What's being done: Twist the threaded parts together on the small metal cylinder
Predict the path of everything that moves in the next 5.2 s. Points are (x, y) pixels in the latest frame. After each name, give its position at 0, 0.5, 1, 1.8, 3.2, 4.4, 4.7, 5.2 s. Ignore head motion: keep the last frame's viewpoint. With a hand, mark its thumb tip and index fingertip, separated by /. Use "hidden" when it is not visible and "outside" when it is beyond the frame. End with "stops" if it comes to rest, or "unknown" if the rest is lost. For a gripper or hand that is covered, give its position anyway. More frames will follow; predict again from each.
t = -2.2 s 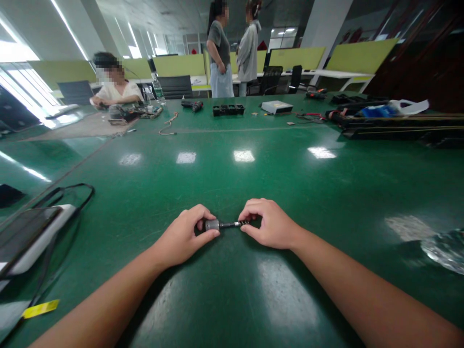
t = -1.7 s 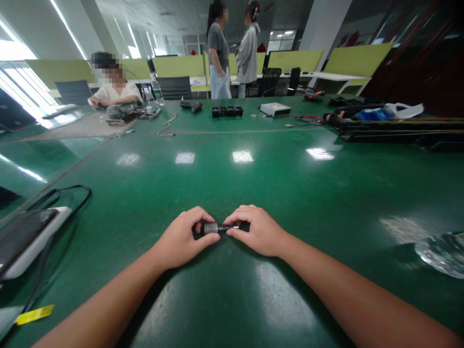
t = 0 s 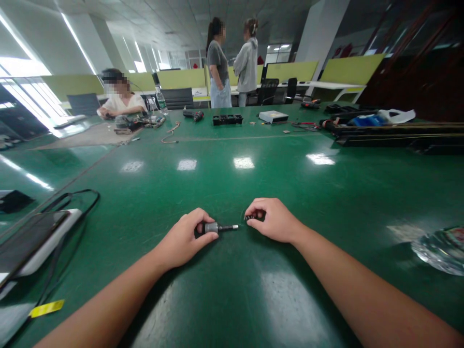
black coil spring: (252, 217) (241, 226) (227, 229) (227, 232) (226, 231) (230, 232) (231, 233) (247, 224)
right hand: (249, 221)/(245, 221) (239, 232)/(234, 229) (230, 234)/(224, 229) (228, 237)/(224, 234) (228, 233)/(225, 232) (231, 238)/(228, 234) (230, 239)/(229, 234) (244, 228)/(243, 228)

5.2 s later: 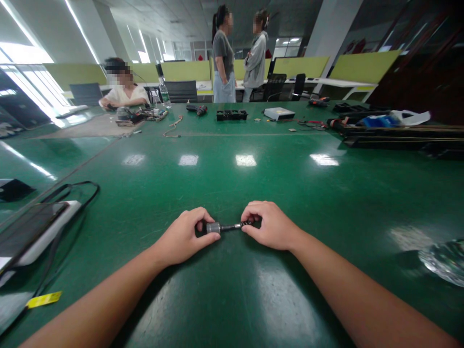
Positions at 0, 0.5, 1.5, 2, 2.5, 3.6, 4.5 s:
black coil spring: (247, 223) (237, 226) (229, 230) (228, 230) (228, 231) (247, 224) (228, 230)
right hand: (244, 227)/(244, 227) (235, 230)/(233, 227) (230, 237)/(225, 231) (228, 239)/(224, 230) (226, 240)/(223, 231) (246, 228)/(245, 227) (230, 237)/(225, 231)

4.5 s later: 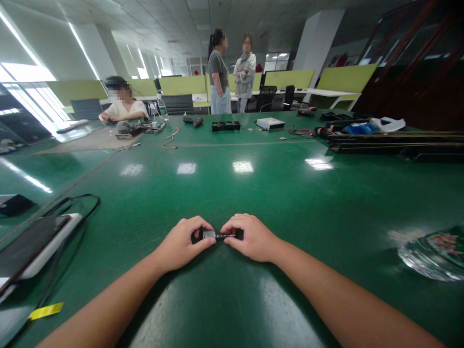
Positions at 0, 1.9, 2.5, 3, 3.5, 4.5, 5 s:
black coil spring: (224, 236) (222, 236) (222, 235) (221, 236) (223, 235) (224, 236) (239, 231)

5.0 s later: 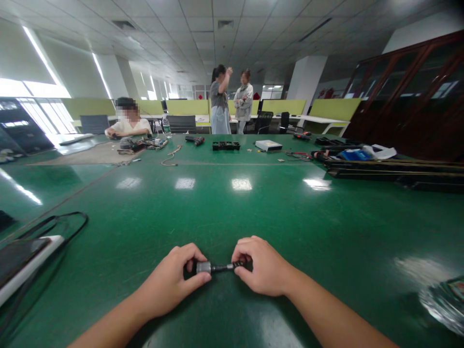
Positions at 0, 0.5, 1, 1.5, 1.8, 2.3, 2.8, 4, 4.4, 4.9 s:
black coil spring: (239, 264) (221, 270) (222, 272) (223, 272) (224, 272) (228, 271) (243, 265) (223, 272) stops
right hand: (238, 272)/(236, 270) (225, 278)/(216, 264) (222, 280)/(218, 273) (219, 281)/(217, 274) (223, 280)/(221, 275) (226, 280)/(227, 274) (239, 272)/(241, 268) (220, 285)/(216, 272) (218, 280)/(217, 275) (224, 280)/(223, 277)

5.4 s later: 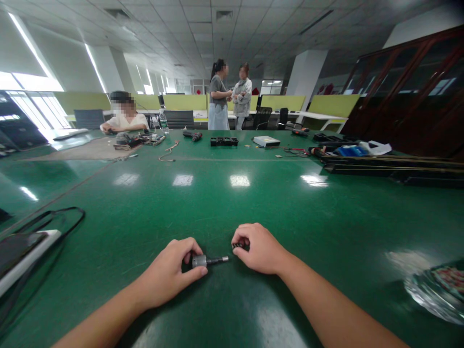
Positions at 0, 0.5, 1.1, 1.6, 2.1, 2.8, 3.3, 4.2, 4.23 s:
black coil spring: (240, 245) (219, 260) (217, 262) (219, 264) (220, 262) (223, 263) (239, 255) (218, 262) (218, 262)
right hand: (234, 253)/(233, 252) (222, 267)/(218, 260) (218, 270)/(214, 264) (215, 271)/(212, 265) (214, 271)/(213, 264) (219, 271)/(221, 265) (236, 260)/(237, 257) (221, 269)/(216, 263) (221, 269)/(216, 263)

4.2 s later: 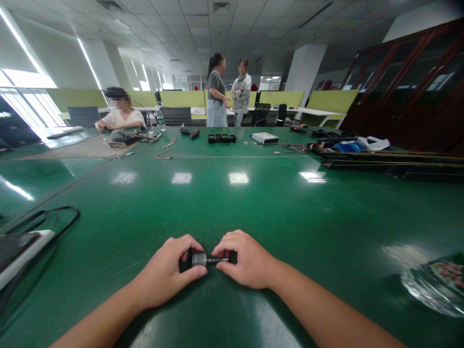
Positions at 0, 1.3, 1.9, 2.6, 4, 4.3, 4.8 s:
black coil spring: (215, 260) (219, 262) (238, 256) (216, 261) (218, 264) stops
right hand: (219, 267)/(213, 261) (216, 271)/(217, 266) (234, 263)/(236, 260) (220, 269)/(214, 264) (215, 276)/(212, 266) stops

